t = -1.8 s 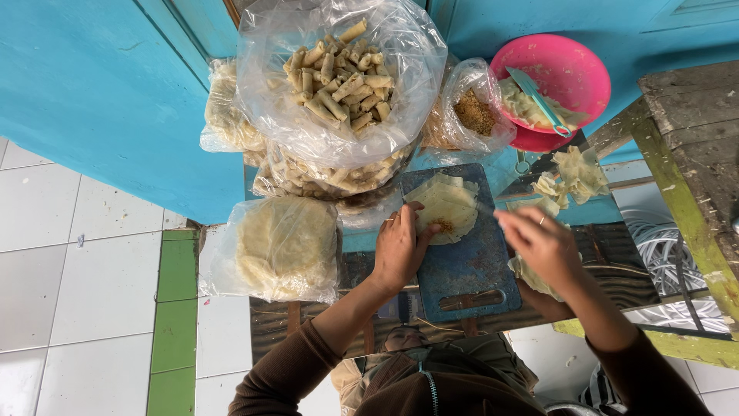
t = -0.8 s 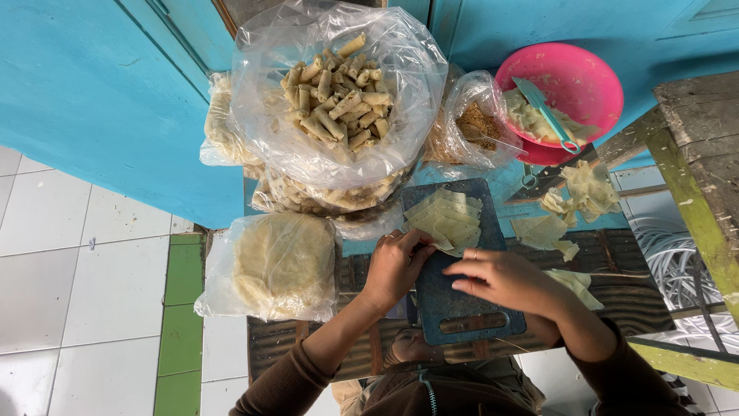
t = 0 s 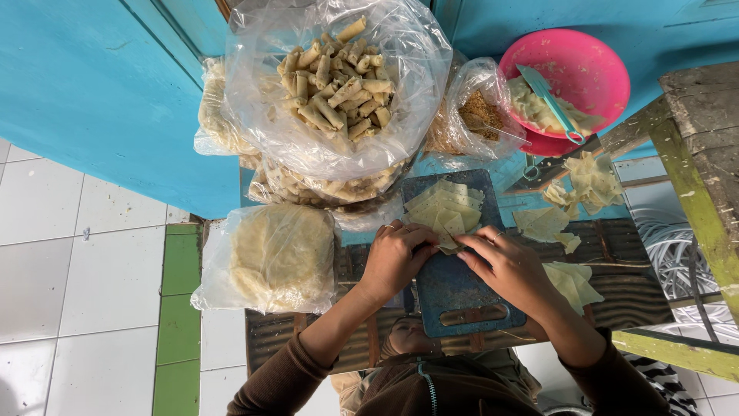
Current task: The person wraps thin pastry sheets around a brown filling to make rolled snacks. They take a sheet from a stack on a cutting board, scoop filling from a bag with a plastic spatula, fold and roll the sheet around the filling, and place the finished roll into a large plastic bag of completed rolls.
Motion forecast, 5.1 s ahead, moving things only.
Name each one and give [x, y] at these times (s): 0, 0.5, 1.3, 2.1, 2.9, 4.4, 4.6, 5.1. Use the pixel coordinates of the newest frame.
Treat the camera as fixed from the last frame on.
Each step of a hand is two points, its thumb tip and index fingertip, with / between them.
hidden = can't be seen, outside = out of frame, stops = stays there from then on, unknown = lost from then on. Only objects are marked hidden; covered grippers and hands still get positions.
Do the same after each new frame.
thin pastry sheet: [448, 232] [451, 233] [444, 222] [442, 224] [447, 225] [303, 83] stops
left hand: [434, 250]/[433, 241] [433, 251]/[435, 244] [434, 232]/[434, 225] [434, 228]/[422, 221] [437, 212]/[433, 211] [436, 203]/[426, 195] [438, 202]/[432, 193] [441, 206]/[428, 188]
right hand: [461, 257]/[459, 237] [468, 239]/[469, 224] [449, 231]/[458, 225] [455, 225]/[462, 220] [456, 221]/[457, 213] [440, 193]/[450, 171] [455, 221]/[460, 208] [530, 176]/[531, 174]

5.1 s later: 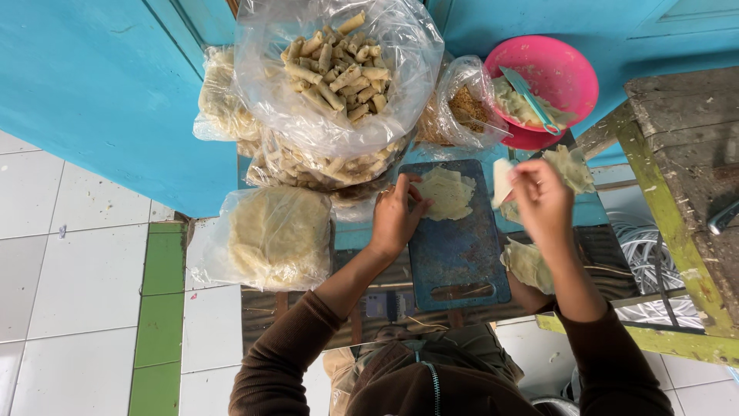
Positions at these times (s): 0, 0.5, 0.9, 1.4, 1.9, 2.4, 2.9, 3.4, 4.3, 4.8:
clear plastic spatula: [478, 120] [477, 119] [473, 114] [469, 122] [487, 125] [455, 232] [456, 234] [466, 199] [477, 128] [477, 128]
thin pastry sheet: [502, 183] [458, 222] [460, 224] [448, 227] stops
left hand: [429, 201]/[417, 183] [438, 222]/[420, 212] [440, 223]/[430, 218] [427, 226]/[420, 212] [425, 228]/[417, 212] [445, 244]/[419, 212] [448, 249]/[420, 212] [423, 223]/[415, 210] [417, 214]/[420, 211] [433, 228]/[419, 208]
right hand: [511, 172]/[513, 171] [494, 122]/[501, 114] [498, 133]/[499, 128] [477, 128]/[479, 120] [513, 149]/[510, 143] [492, 251]/[486, 242] [494, 252]/[491, 240] [503, 223]/[498, 215] [446, 262]/[423, 246] [465, 229]/[464, 220]

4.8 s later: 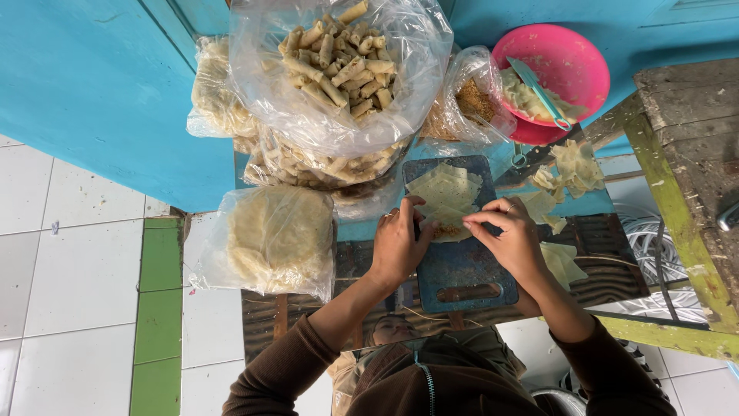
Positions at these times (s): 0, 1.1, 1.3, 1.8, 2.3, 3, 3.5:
right hand: [468, 224]/[468, 216] [464, 231]/[475, 208] [464, 231]/[473, 209] [465, 231]/[475, 208] [460, 234]/[470, 214] [456, 241]/[456, 223] [459, 243]/[458, 219]

